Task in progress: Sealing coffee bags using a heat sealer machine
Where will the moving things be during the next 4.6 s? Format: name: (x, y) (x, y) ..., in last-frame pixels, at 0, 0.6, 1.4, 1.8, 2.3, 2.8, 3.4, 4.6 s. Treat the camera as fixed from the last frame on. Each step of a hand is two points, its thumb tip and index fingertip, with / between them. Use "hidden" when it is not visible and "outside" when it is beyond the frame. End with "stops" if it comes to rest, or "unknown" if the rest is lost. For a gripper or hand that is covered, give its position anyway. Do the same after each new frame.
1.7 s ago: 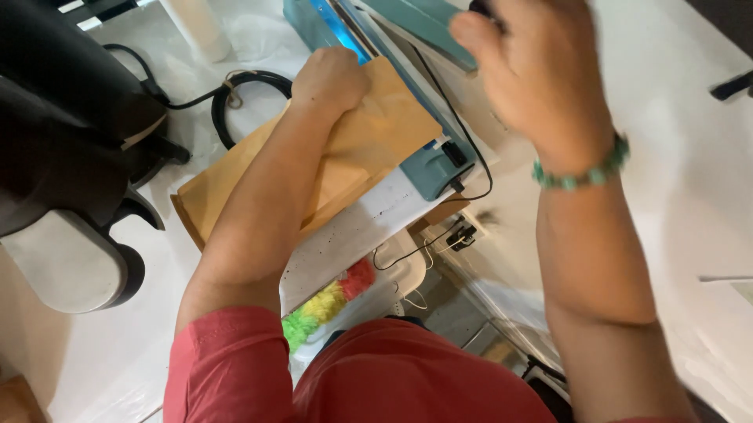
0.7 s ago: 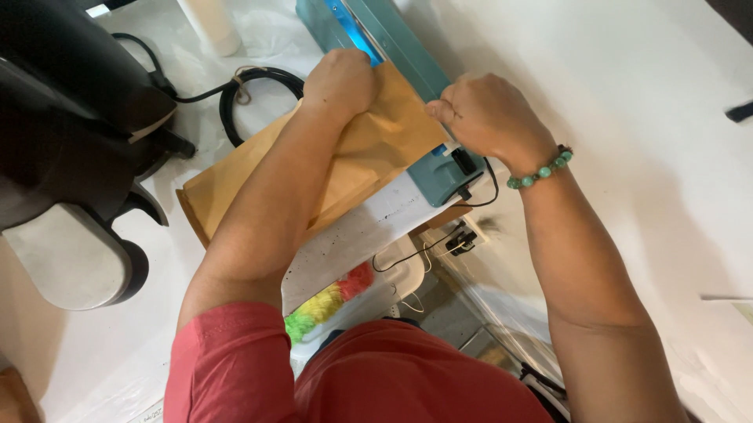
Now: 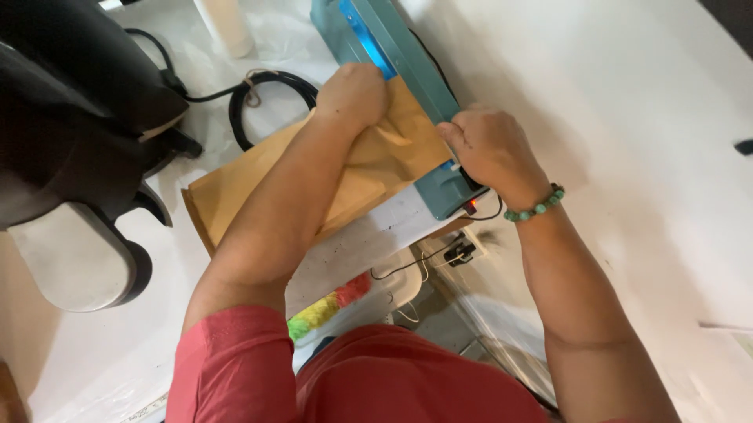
kraft paper coffee bag: (335, 162) (332, 163) (334, 165) (334, 165) (333, 164) (335, 167) (340, 190) (295, 385)
left hand: (365, 90)/(373, 99) (368, 91)/(373, 96) (366, 95)/(373, 103) (367, 96)/(373, 104) (369, 95)/(375, 104) (370, 92)/(373, 95) (361, 100)/(369, 115) (273, 334)/(267, 296)
right hand: (440, 123)/(472, 148) (445, 120)/(482, 143) (446, 118)/(477, 145) (448, 118)/(479, 144) (448, 119)/(480, 144) (445, 115)/(483, 140) (497, 186)/(479, 140) (401, 350)/(416, 340)

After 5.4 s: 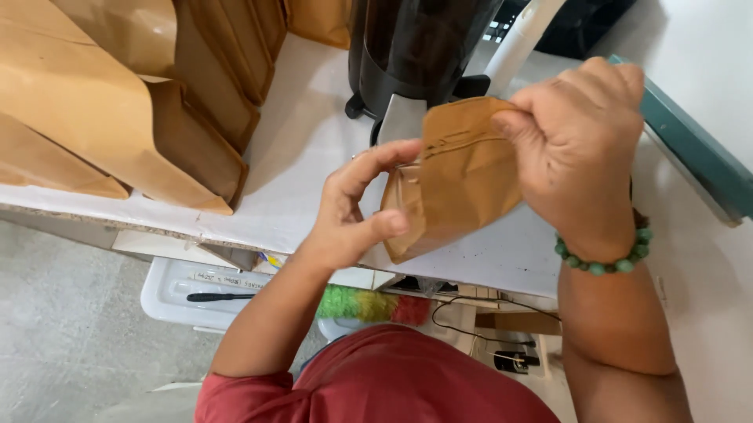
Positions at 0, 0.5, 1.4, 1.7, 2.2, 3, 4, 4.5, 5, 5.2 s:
kraft paper coffee bag: (461, 176) (484, 184) (399, 227) (306, 172) (287, 117) (307, 106) (309, 82) (312, 76) stops
left hand: (402, 214)/(417, 146) (452, 131)/(443, 121) (328, 175)/(335, 156) (353, 252)/(241, 219) (334, 186)/(232, 163) (322, 153)/(245, 111) (347, 124)/(263, 100) (344, 118)/(268, 93) (343, 108)/(263, 76) (336, 107)/(255, 52)
right hand: (497, 100)/(523, 124) (554, 110)/(584, 76) (463, 176)/(473, 189) (368, 126)/(365, 126) (344, 205)/(357, 160) (396, 229)/(401, 200) stops

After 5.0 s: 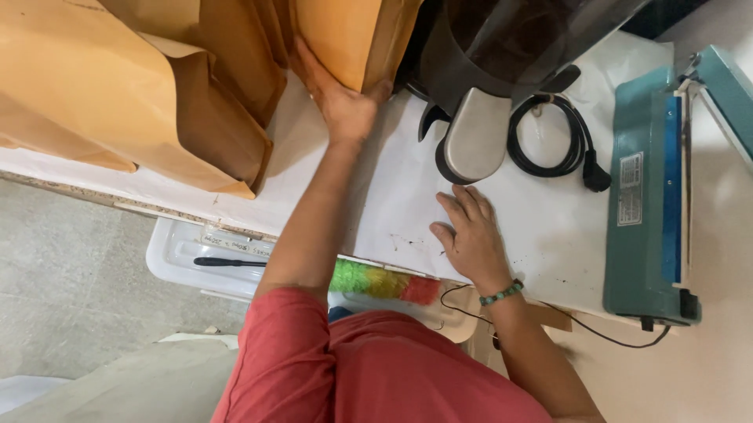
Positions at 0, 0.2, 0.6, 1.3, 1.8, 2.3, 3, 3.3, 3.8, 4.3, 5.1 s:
kraft paper coffee bag: (353, 38) (358, 36) (358, 44) (331, 10) outside outside outside outside outside outside outside
left hand: (386, 81)/(295, 35) (379, 81)/(288, 4) (302, 37)/outside (331, 63)/(265, 40) (359, 70)/(282, 19) (357, 56)/(293, 12) (348, 40)/outside (351, 38)/outside (350, 36)/outside (373, 28)/outside (378, 27)/outside
right hand: (434, 225)/(441, 196) (435, 225)/(441, 196) (413, 217)/(420, 186) (344, 97)/(357, 72) (359, 95)/(384, 57) (363, 102)/(368, 55) (350, 100)/(358, 59) (348, 105)/(357, 58) (347, 105)/(357, 57) (349, 104)/(360, 56) (355, 103)/(363, 54)

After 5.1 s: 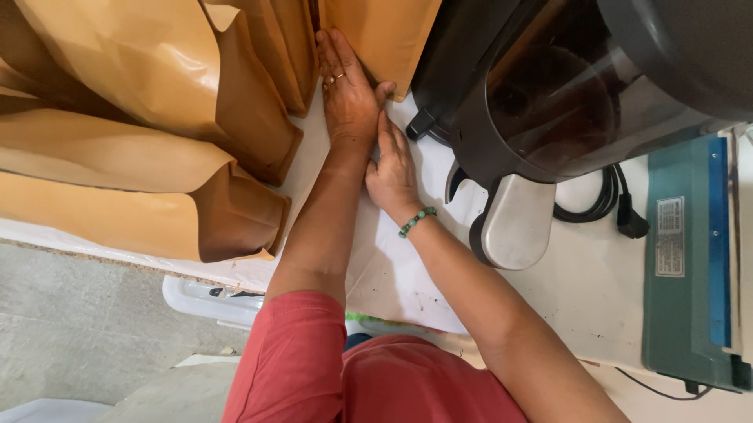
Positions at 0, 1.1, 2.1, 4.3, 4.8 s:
kraft paper coffee bag: (381, 39) (393, 66) stops
left hand: (400, 84)/(333, 34) (363, 129)/(349, 97) outside outside outside
right hand: (375, 160)/(384, 111) (370, 168)/(369, 122) (422, 286)/(423, 240) outside outside

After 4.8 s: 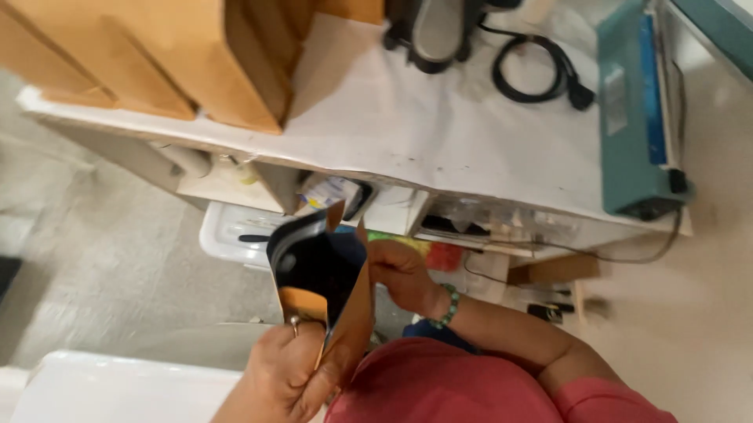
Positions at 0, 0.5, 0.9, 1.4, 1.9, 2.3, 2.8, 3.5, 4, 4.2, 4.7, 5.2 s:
kraft paper coffee bag: (327, 288) (628, 60) (566, 79) (608, 55) (578, 49) (582, 47) (586, 46) (582, 52) (583, 51) (581, 54) (576, 62) (582, 58)
left hand: (343, 350)/(315, 367) (665, 58)/(608, 80) (578, 44)/outside (558, 55)/(537, 71) outside outside outside outside (576, 4)/(553, 13) (568, 3)/(535, 15) (534, 25)/(542, 33) (558, 28)/(576, 11)
right hand: (368, 271)/(358, 264) (698, 48)/(676, 62) (656, 46)/(632, 65) (644, 107)/(724, 20) (651, 13)/(642, 8) (694, 18)/(712, 26) (667, 14)/(667, 37) outside/(664, 28) (625, 20)/(641, 21) (629, 22)/(645, 19) (626, 13)/(649, 1) (513, 71)/(614, 15)

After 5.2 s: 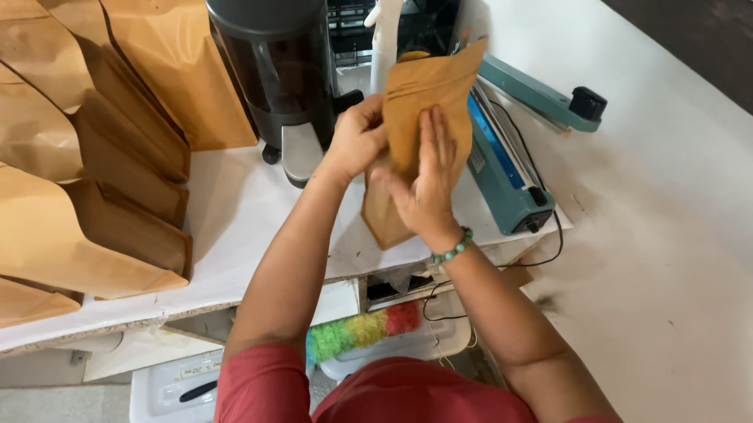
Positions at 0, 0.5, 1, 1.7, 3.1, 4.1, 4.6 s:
kraft paper coffee bag: (421, 141) (436, 137) (445, 132) (446, 156) (448, 143) (433, 173) (430, 171)
left hand: (395, 123)/(403, 107) (431, 117)/(427, 73) (474, 137)/(454, 93) (440, 98)/(446, 95) (448, 66)/(443, 80) (466, 133)/(468, 139) (466, 130)/(468, 134)
right hand: (373, 169)/(426, 111) (449, 130)/(458, 102) (423, 142)/(446, 98) (485, 87)/(511, 75) (496, 136)/(480, 143) (491, 178)/(491, 184) (509, 180)/(501, 196)

